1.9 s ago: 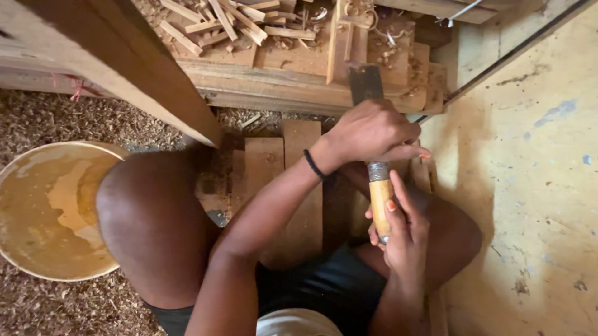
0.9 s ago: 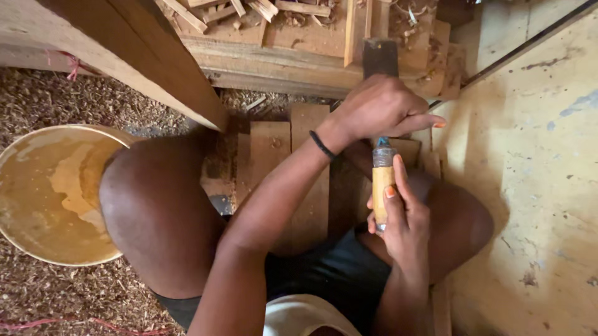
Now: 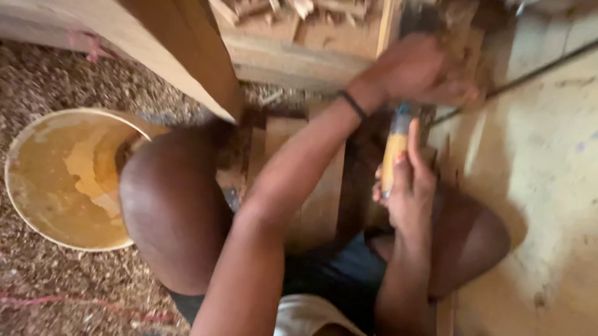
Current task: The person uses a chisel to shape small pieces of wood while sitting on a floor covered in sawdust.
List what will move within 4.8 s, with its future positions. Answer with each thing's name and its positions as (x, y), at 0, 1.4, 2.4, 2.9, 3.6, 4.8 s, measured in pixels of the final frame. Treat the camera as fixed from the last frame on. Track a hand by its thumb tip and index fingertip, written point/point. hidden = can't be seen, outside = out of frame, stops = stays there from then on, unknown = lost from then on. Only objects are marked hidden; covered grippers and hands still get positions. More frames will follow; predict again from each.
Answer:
wide chisel with wooden handle: (404, 107) (435, 132) (420, 136) (408, 147) (404, 143) (401, 103)
left hand: (475, 96)/(450, 84) (390, 54)/(387, 21) (390, 53)/outside (465, 164)/(445, 139) (463, 152)/(429, 139) (452, 93)/(442, 84)
right hand: (401, 155)/(413, 125) (432, 179)/(442, 154) (424, 190)/(431, 162) (422, 197)/(420, 168) (420, 193)/(416, 165) (402, 150)/(410, 124)

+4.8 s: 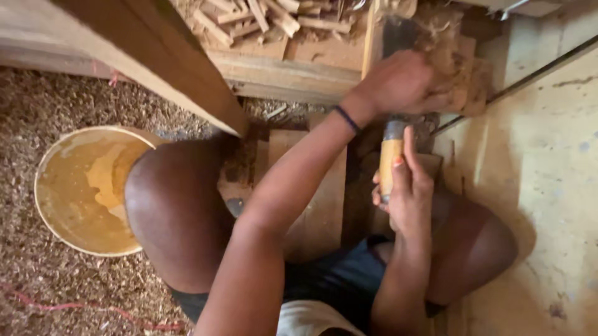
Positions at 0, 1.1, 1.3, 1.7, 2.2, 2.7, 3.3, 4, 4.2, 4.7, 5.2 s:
wide chisel with wooden handle: (396, 110) (425, 160) (405, 157) (405, 152) (402, 149) (398, 141) (395, 112) (412, 150) (419, 152) (415, 153) (410, 158)
left hand: (446, 98)/(435, 89) (453, 139)/(457, 96) (469, 163)/(454, 137) (467, 152)/(431, 141) (466, 132)/(421, 128) (470, 122)/(425, 114) (463, 104)/(435, 88) (388, 70)/(385, 38) (385, 67)/(376, 39) (382, 60)/(361, 21) (464, 162)/(452, 133)
right hand: (398, 156)/(406, 130) (437, 210)/(441, 183) (425, 209)/(424, 181) (427, 202)/(422, 174) (419, 197)/(419, 168) (409, 188)/(412, 160) (401, 161)/(408, 133) (409, 195)/(424, 169) (414, 197)/(431, 172) (412, 207)/(429, 178) (423, 212)/(426, 181)

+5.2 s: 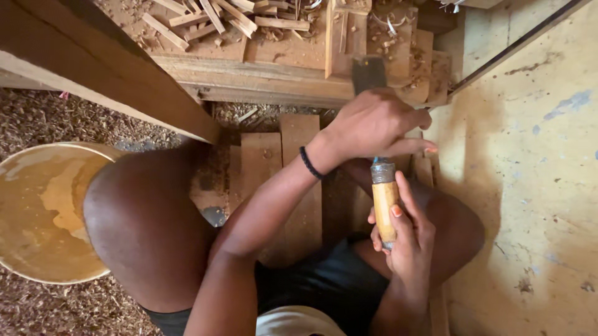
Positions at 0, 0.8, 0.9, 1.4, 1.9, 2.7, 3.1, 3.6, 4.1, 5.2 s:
wide chisel with wooden handle: (380, 153) (372, 147) (371, 147) (364, 144) (363, 114) (384, 146) (381, 142) (378, 142) (373, 138) (368, 105)
left hand: (430, 153)/(418, 125) (420, 134)/(393, 125) (418, 132)/(389, 124) (412, 127)/(379, 121) (406, 88)/(387, 84) (435, 121)/(407, 121) (432, 114)/(409, 114) (428, 108)/(395, 113) (422, 111)/(392, 108) (417, 82)/(409, 67)
right hand: (397, 204)/(398, 174) (392, 197)/(391, 167) (390, 196)/(388, 166) (367, 198)/(377, 168) (364, 162)/(374, 132) (401, 194)/(403, 163) (399, 190)/(401, 158) (390, 190)/(395, 157) (379, 190)/(386, 156) (371, 154)/(379, 119)

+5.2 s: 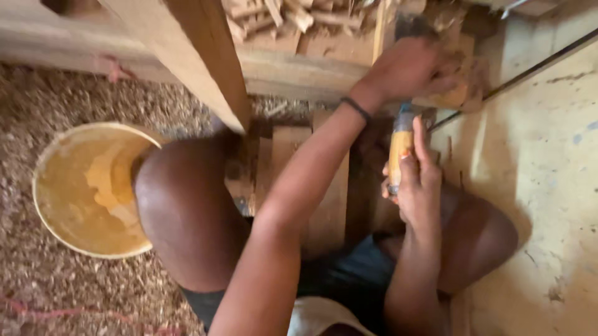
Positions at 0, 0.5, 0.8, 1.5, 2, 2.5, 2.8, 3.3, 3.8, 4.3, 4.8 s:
wide chisel with wooden handle: (406, 105) (416, 127) (403, 123) (399, 105) (438, 110) (431, 123) (409, 127) (406, 127) (417, 127) (413, 149) (406, 143)
left hand: (458, 86)/(450, 70) (469, 110)/(455, 102) (449, 99)/(431, 94) (454, 79)/(443, 73) (424, 80)/(426, 65) (394, 62)/(388, 29) (386, 64)/(386, 31) (383, 64)/(371, 35) (382, 60)/(375, 9) (464, 163)/(469, 121) (456, 147)/(435, 127)
right hand: (406, 153)/(416, 120) (425, 173)/(430, 144) (406, 171)/(414, 141) (393, 152)/(407, 118) (432, 158)/(448, 132) (419, 169)/(440, 145) (397, 172)/(420, 147) (392, 173)/(417, 146) (413, 174)/(431, 149) (423, 199)/(426, 171) (415, 192)/(420, 165)

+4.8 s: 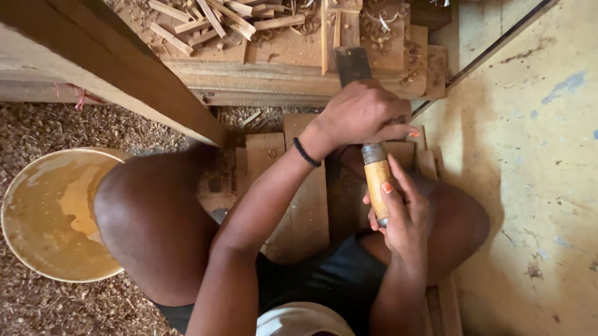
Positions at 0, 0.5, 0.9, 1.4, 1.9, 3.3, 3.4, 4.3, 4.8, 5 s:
wide chisel with wooden handle: (371, 137) (364, 137) (360, 112) (360, 99) (382, 129) (369, 131) (368, 130) (375, 138) stops
left hand: (416, 136)/(396, 119) (412, 117)/(395, 117) (399, 99)/(388, 92) (401, 82)/(382, 81) (430, 109)/(406, 108) (416, 110)/(389, 113) (413, 108)/(389, 110) (422, 123)/(399, 124) (419, 126)/(387, 126) (418, 125)/(391, 125)
right hand: (385, 184)/(389, 157) (377, 189)/(383, 159) (366, 165)/(373, 136) (369, 143)/(375, 118) (403, 177)/(402, 146) (389, 180)/(389, 149) (388, 179)/(386, 146) (392, 185)/(395, 157) (389, 188)/(390, 159) (389, 185)/(389, 158)

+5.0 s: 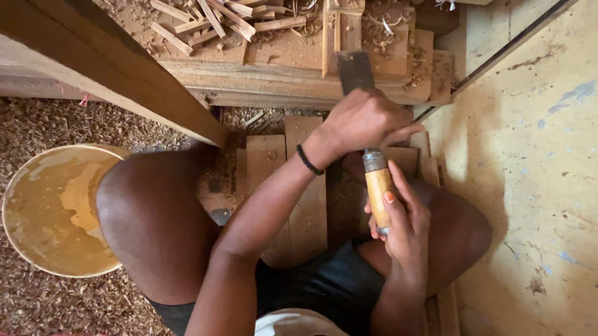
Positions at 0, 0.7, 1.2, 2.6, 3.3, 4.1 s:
wide chisel with wooden handle: (371, 142) (367, 140) (362, 135) (382, 132) (370, 133) (351, 106)
left hand: (419, 131)/(393, 130) (409, 114)/(384, 116) (400, 110)/(379, 107) (434, 109)/(410, 110) (412, 101)/(401, 99) (398, 84)/(386, 77)
right hand: (388, 192)/(390, 164) (382, 190)/(385, 159) (372, 183)/(377, 153) (398, 183)/(401, 153) (384, 179)/(387, 152) (355, 151)/(364, 124)

